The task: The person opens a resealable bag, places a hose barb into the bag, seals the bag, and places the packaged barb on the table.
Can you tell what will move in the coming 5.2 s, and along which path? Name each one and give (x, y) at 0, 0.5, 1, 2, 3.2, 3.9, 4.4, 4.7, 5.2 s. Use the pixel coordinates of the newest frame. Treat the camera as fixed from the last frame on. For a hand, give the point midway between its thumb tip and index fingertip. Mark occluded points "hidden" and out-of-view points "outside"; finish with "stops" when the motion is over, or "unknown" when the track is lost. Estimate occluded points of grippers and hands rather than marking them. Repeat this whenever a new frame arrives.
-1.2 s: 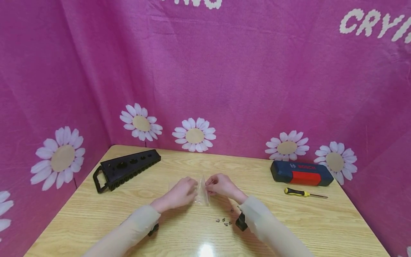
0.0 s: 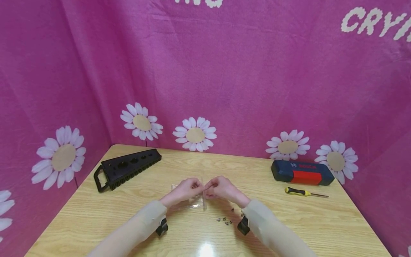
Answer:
left hand: (206, 187) (205, 188) (205, 191) (205, 190) (197, 186) (205, 185) (207, 189) (206, 188) (206, 194)

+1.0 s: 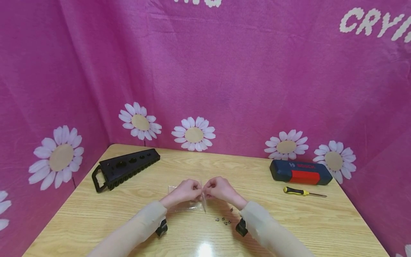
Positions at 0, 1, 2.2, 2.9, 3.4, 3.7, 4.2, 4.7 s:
left hand: (204, 191) (204, 190) (196, 186) (204, 185) (206, 189) (205, 188) (204, 194) (203, 197)
right hand: (207, 189) (208, 189) (214, 185) (212, 186) (211, 186) (212, 187) (213, 190) (234, 188)

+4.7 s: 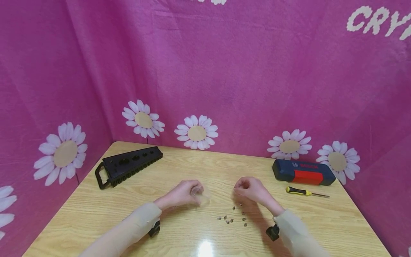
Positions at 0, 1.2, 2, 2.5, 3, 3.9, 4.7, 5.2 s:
small metal hose barb: (241, 205) (240, 203) (216, 190) (200, 192) hidden hidden hidden hidden
small metal hose barb: (234, 208) (234, 208) (234, 208) (234, 208) (234, 208) (234, 208) (225, 196) (209, 192)
right hand: (236, 187) (241, 197) (219, 187) (208, 187) (228, 190) (234, 203) (229, 192) (212, 188)

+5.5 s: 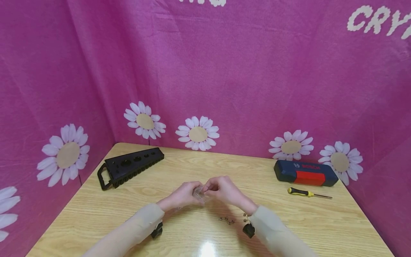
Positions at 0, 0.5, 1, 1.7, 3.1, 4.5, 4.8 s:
small metal hose barb: (245, 215) (245, 215) (245, 215) (244, 214) (207, 193) hidden hidden
right hand: (208, 190) (227, 194) (244, 204) (244, 209) (210, 191) (246, 216) (245, 217)

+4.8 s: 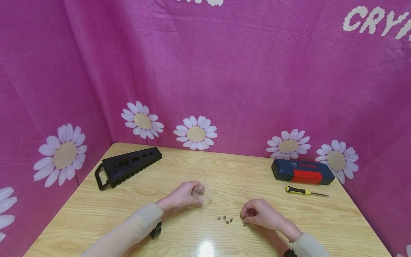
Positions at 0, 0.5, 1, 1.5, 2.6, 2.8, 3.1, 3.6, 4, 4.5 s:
small metal hose barb: (243, 219) (241, 210) (229, 197) (208, 192) hidden hidden hidden hidden hidden hidden
small metal hose barb: (245, 225) (245, 225) (245, 225) (245, 225) (245, 225) (245, 225) (245, 224) (240, 215) (227, 202) (205, 192)
right hand: (243, 215) (243, 205) (231, 194) (212, 189) (239, 210) (243, 216) (245, 220) (241, 211) (229, 198) (209, 189)

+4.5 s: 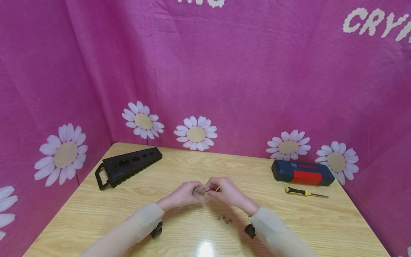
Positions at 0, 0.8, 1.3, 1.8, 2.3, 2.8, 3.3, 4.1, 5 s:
small metal hose barb: (231, 221) (231, 221) (231, 221) (229, 220) (225, 209) (211, 193) (205, 193) hidden hidden
small metal hose barb: (224, 218) (224, 218) (224, 218) (224, 218) (224, 218) (224, 218) (224, 218) (224, 218) (220, 206)
right hand: (209, 190) (224, 201) (232, 215) (230, 215) (228, 204) (213, 189) (210, 189) (226, 212) (224, 202)

